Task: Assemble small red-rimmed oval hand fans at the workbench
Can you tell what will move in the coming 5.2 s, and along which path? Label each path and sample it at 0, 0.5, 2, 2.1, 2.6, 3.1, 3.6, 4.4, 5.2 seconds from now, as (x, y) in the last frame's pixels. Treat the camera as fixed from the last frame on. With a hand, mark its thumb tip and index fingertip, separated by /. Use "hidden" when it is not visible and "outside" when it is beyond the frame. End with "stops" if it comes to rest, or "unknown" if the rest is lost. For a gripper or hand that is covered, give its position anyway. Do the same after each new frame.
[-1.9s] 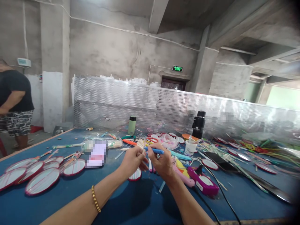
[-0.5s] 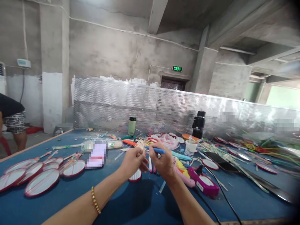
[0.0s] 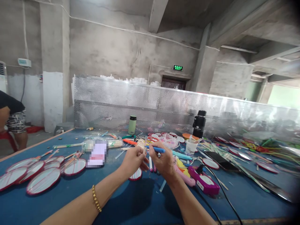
bundle of small wooden sticks: (141, 145) (141, 145) (142, 145) (142, 146) (143, 147) (145, 150) (144, 150) (144, 149) (143, 147)
left hand: (148, 155)/(146, 156) (147, 154)/(146, 156) (149, 155)/(146, 157) (150, 156)/(146, 157) (150, 157)/(145, 159) (149, 158)/(144, 160) (151, 159)/(146, 162) (150, 158)/(145, 162) (150, 155)/(145, 159)

